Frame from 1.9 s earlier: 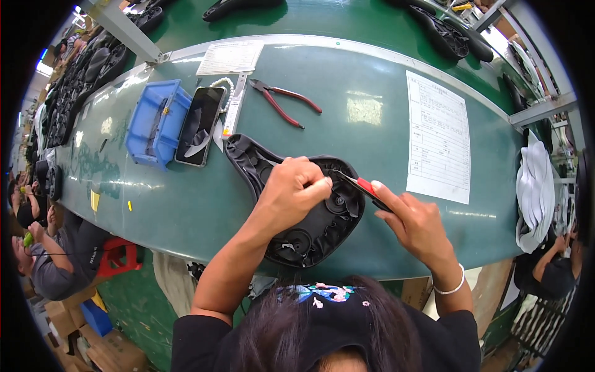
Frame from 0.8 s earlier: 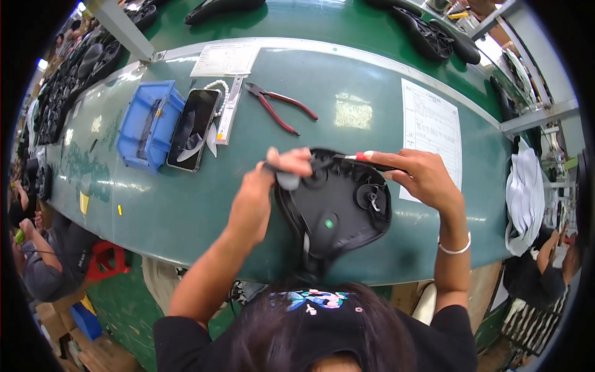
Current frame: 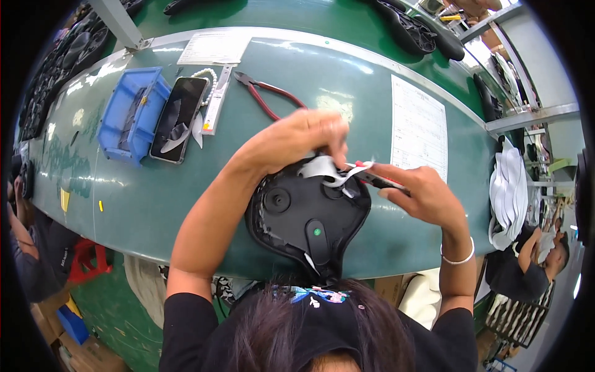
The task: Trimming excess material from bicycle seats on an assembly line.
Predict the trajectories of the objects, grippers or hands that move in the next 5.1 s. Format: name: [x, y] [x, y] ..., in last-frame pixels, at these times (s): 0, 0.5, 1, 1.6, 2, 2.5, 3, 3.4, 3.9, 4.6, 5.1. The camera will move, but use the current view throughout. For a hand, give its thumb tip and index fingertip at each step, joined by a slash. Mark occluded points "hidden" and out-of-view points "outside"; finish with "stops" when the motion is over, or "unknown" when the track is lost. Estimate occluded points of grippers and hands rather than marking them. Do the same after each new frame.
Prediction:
red utility knife: [370, 176] [365, 248] [342, 176] [355, 171] [426, 76] [413, 52] [431, 13] outside [391, 9] [386, 179] [354, 187]
black bicycle seat with green sticker: [309, 216] [292, 218] [292, 211] [299, 222] [265, 30] outside stops
black bicycle seat: [409, 30] [409, 30] [409, 30] [409, 30] [409, 30] [378, 23] [424, 88] stops
black bicycle seat: hidden hidden hidden outside outside outside outside outside outside [294, 160] [296, 171]
black and gray trim strip: [325, 169] [209, 142] [265, 185] [212, 145] [201, 151] stops
left hand: [347, 125]/[338, 151] [51, 148]/[88, 153] [283, 189]/[259, 195] [237, 170]/[221, 161] [274, 72]/[281, 74] [338, 117]/[334, 120] [348, 121]/[343, 125] [333, 136]/[331, 132] [340, 116]/[339, 119] [254, 135]/[264, 131] [275, 129]/[272, 132]
right hand: [387, 197]/[374, 169] [363, 267]/[369, 236] [362, 203]/[352, 167] [338, 204]/[371, 153] [410, 74]/[414, 72] [404, 50]/[403, 52] [416, 16]/[418, 13] outside outside [365, 206]/[376, 168] [359, 214]/[357, 182]

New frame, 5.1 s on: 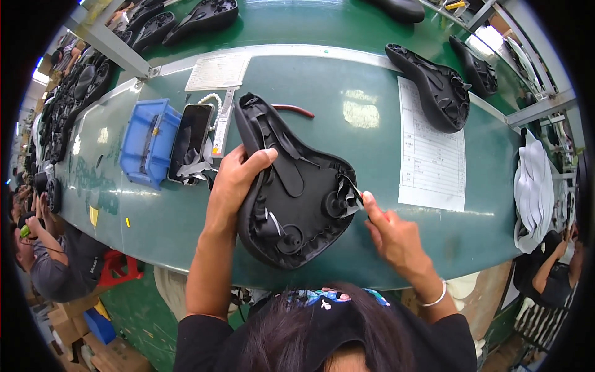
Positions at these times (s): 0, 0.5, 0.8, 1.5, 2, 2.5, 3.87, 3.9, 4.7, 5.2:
red utility knife: [363, 199] [345, 160] [370, 165] [351, 214] [350, 179] [351, 178] [339, 194] [340, 190] [348, 224] [351, 227]
black bicycle seat: [293, 191] [284, 217] [292, 222] [292, 229] [293, 190] [319, 227] [311, 240] [310, 240] [301, 255] [310, 249]
black and gray trim strip: hidden hidden [338, 196] [261, 165] [240, 116] [256, 199] [262, 154] stops
left hand: [272, 150]/[275, 151] [264, 210]/[244, 183] [308, 216]/[291, 181] [295, 163]/[309, 175] [293, 147]/[278, 155] [246, 199]/[277, 201] [297, 196]/[294, 186] [293, 198]/[290, 187] [317, 225]/[307, 220] [296, 185]/[294, 198]
right hand: [369, 226]/[364, 195] [341, 177]/[348, 145] [351, 186]/[355, 154] [352, 243]/[351, 208] [364, 201]/[353, 169] [381, 186]/[353, 171] [359, 215]/[364, 179] [354, 210]/[357, 175] [372, 252]/[354, 217] [362, 254]/[355, 218]

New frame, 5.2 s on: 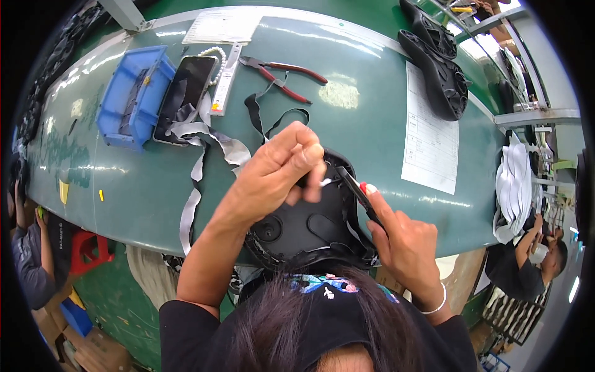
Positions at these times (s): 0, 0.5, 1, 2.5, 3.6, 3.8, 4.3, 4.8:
red utility knife: [363, 197] [363, 198] [402, 66] [369, 10] [384, 184] [384, 171] [378, 224] [387, 160]
black bicycle seat: [302, 223] [298, 213] outside stops
black bicycle seat: outside outside outside [374, 27] [416, 192] [411, 206] [425, 271] [387, 280]
black bicycle seat with green sticker: [430, 30] [430, 30] [430, 30] [396, 6] [428, 90] stops
left hand: [322, 146]/[315, 161] [279, 189]/[255, 176] [349, 91]/[342, 89] [290, 60]/[322, 61] [294, 116]/[281, 97] [314, 112]/[301, 89] [263, 160]/[248, 132] [303, 187]/[290, 144]
right hand: [371, 226]/[370, 187] [352, 215]/[359, 195] [387, 70]/[394, 61] [375, 22]/[382, 13] [381, 198]/[389, 171] [383, 182]/[371, 159] [368, 236]/[386, 204] [365, 180]/[377, 143]

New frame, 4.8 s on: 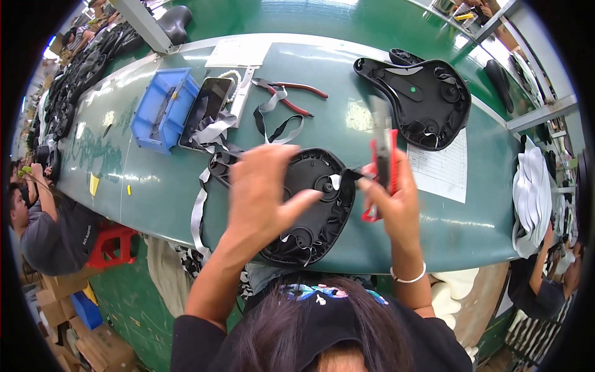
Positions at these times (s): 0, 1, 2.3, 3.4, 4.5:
red utility knife: [383, 163] [353, 203] [388, 197] [461, 196] [397, 201]
black bicycle seat: [299, 206] [291, 195] [323, 209] [265, 14] [204, 21]
black bicycle seat with green sticker: [425, 99] [425, 99] [425, 99] [425, 99] [302, 184]
black and gray trim strip: [348, 179] [234, 128] [322, 162] hidden hidden
left hand: [305, 188]/[290, 148] [237, 125]/[265, 148] [329, 165]/[316, 156] [269, 136]/[266, 114] [288, 134]/[288, 131]
right hand: [362, 182]/[374, 148] [358, 228]/[360, 193] [406, 217]/[392, 184] [446, 193]/[463, 180] [385, 218]/[399, 181]

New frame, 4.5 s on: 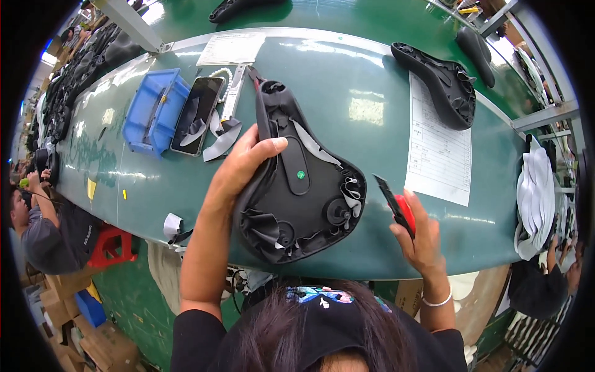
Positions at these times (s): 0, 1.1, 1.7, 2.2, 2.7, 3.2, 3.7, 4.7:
red utility knife: [398, 208] [414, 161] [366, 213] [367, 206] [364, 176] [368, 159] [398, 207] [445, 223]
black bicycle seat with green sticker: [299, 188] [291, 212] [299, 210] [296, 204] [299, 181] [314, 217] [329, 219] [333, 194]
black and gray trim strip: hidden [372, 176] [304, 156] [301, 139] [324, 148] [275, 190] [318, 174] [305, 145]
left hand: [282, 139]/[284, 133] [253, 193]/[228, 170] [298, 150]/[305, 164] [293, 147]/[300, 166] [308, 138]/[287, 150] [226, 187]/[272, 215] [282, 169]/[279, 153] [297, 139]/[289, 146]
right hand: [385, 225]/[401, 188] [391, 176]/[404, 143] [372, 240]/[369, 207] [372, 233]/[375, 196] [373, 204]/[369, 170] [396, 168]/[370, 149] [416, 232]/[404, 197] [434, 229]/[441, 211]

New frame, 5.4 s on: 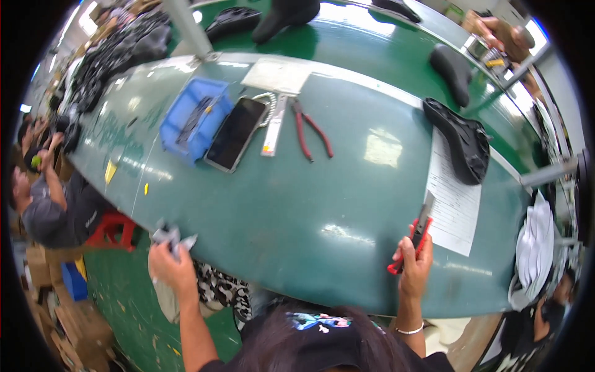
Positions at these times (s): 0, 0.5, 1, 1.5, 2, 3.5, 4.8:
red utility knife: [416, 234] [467, 140] [450, 88] [438, 111] [424, 236] [401, 208] [416, 245]
black bicycle seat with green sticker: [452, 71] [452, 71] [438, 52] [445, 39] [366, 207] [344, 247] [339, 244]
left hand: [181, 247]/[168, 243] [401, 198]/[394, 187] [398, 185]/[390, 186] [385, 158]/[371, 134] [327, 162]/[333, 162] [344, 221]/[342, 199] [370, 235]/[355, 229]
right hand: [406, 239]/[411, 226] [456, 139]/[458, 129] [447, 78]/[453, 81] [425, 118]/[420, 111] [410, 247]/[420, 226] [383, 226]/[400, 194] [409, 261]/[421, 233]

